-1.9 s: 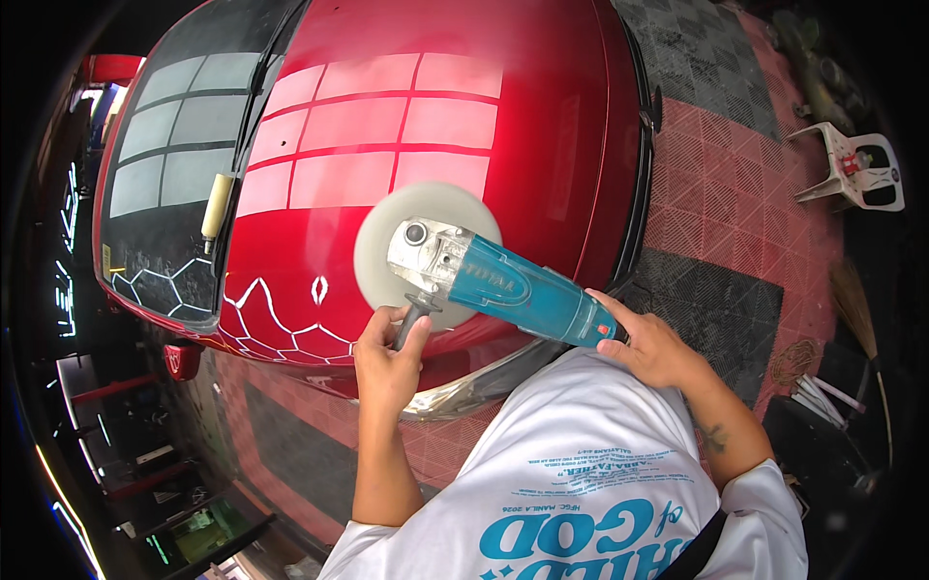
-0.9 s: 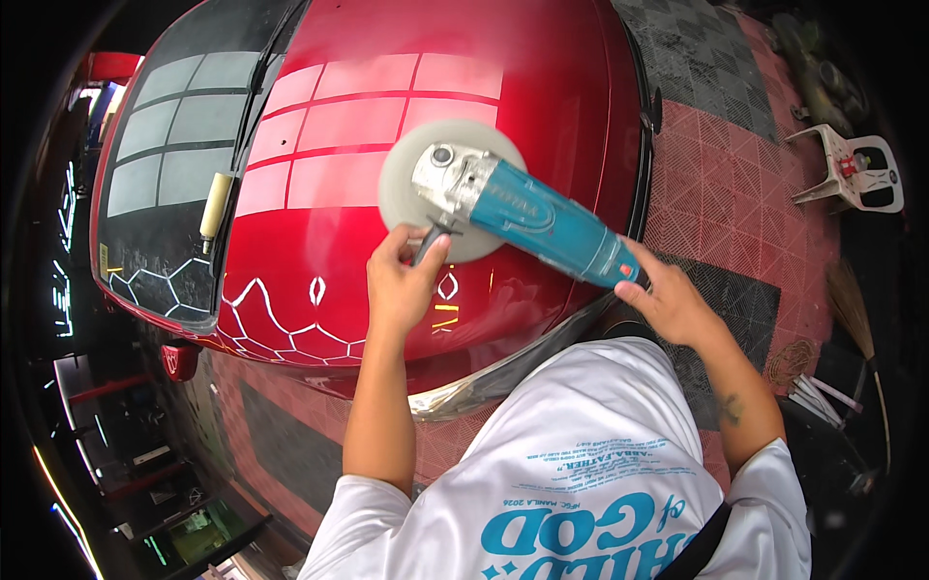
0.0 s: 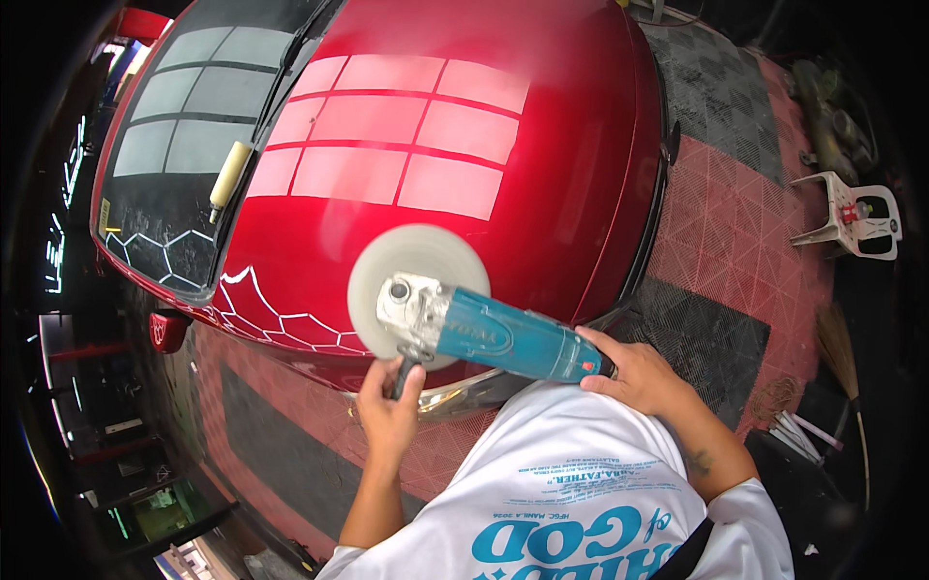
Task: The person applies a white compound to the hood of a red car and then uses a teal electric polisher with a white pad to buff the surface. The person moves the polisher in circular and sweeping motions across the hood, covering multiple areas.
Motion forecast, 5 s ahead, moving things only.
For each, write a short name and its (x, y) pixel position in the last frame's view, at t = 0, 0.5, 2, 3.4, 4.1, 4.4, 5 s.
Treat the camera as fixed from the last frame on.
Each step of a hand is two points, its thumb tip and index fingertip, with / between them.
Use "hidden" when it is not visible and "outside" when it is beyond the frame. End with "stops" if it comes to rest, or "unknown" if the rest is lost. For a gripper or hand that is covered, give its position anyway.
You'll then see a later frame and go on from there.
teal electric polisher with white pad: (464, 323) (580, 169) (618, 231) (603, 299) (561, 275) (487, 311) (578, 177)
left hand: (416, 369)/(406, 364) (529, 187)/(516, 182) (571, 256)/(564, 235) (574, 338)/(565, 314) (511, 311)/(502, 288) (430, 354)/(420, 337) (513, 182)/(501, 177)
right hand: (582, 385)/(584, 329) (668, 266)/(673, 230) (672, 320)/(681, 291) (640, 370)/(643, 349) (635, 347)/(644, 325) (599, 387)/(603, 325) (652, 286)/(660, 245)

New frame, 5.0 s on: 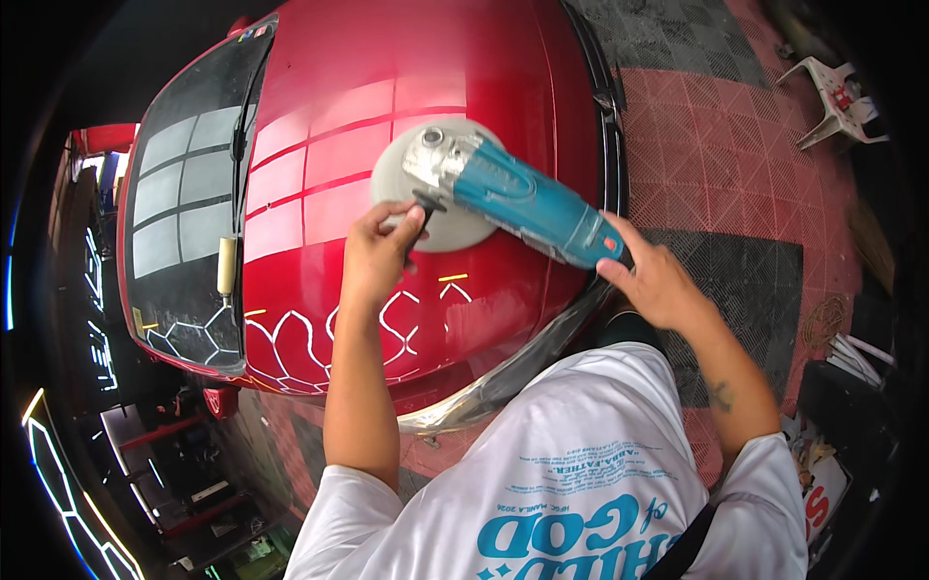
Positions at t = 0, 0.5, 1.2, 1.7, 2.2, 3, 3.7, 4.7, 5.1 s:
teal electric polisher with white pad: (483, 183) (473, 289) (398, 358) (466, 204) (406, 272) (347, 202) (330, 269) (321, 210) (322, 201)
left hand: (420, 214)/(417, 209) (417, 329)/(411, 315) (364, 394)/(362, 386) (411, 254)/(391, 252) (417, 291)/(451, 258) (335, 214)/(389, 182) (329, 275)/(370, 250) (307, 223)/(356, 190) (312, 196)/(354, 176)
right hand: (599, 268)/(605, 215) (583, 369)/(594, 310) (512, 399)/(506, 334) (587, 291)/(598, 233) (521, 348)/(528, 278) (446, 285)/(448, 216) (440, 336)/(437, 274) (402, 283)/(410, 220) (408, 259)/(411, 218)

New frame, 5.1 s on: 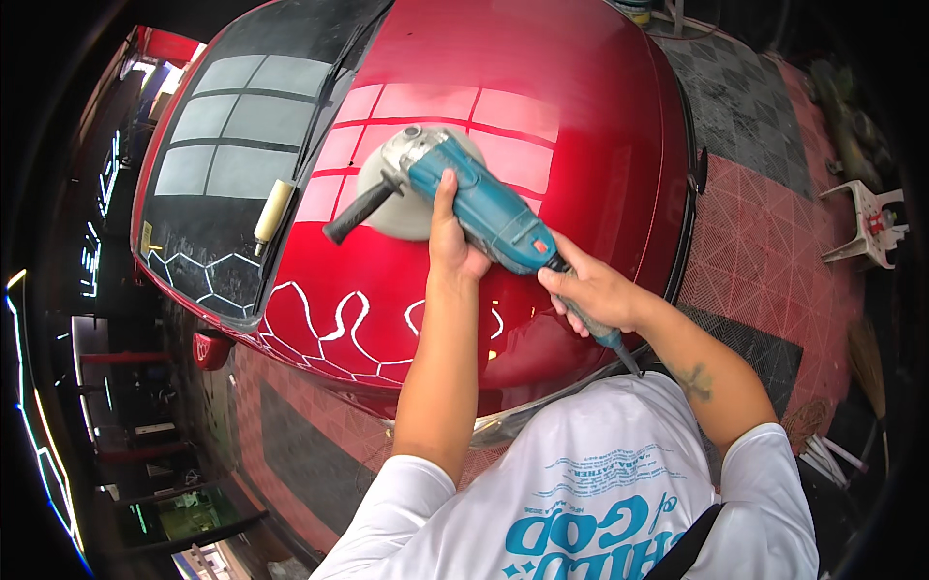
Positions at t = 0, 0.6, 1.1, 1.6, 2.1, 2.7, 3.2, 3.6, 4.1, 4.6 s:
teal electric polisher with white pad: (450, 183) (409, 284) (410, 326) (533, 156) (472, 289) (420, 303) (528, 181) (453, 297) (430, 303) (600, 214)
left hand: (439, 174)/(481, 171) (400, 285)/(443, 267) (400, 344)/(436, 303) (546, 150)/(565, 156) (481, 301)/(512, 280) (415, 322)/(450, 279) (541, 187)/(562, 182) (462, 324)/(491, 275) (437, 320)/(473, 279) (625, 225)/(635, 227)
right hand: (538, 273)/(532, 233) (517, 364)/(511, 306) (525, 395)/(521, 330) (619, 254)/(616, 234) (585, 373)/(585, 320) (533, 374)/(537, 311) (625, 281)/(633, 233) (575, 370)/(569, 301) (546, 365)/(539, 310) (657, 321)/(660, 314)

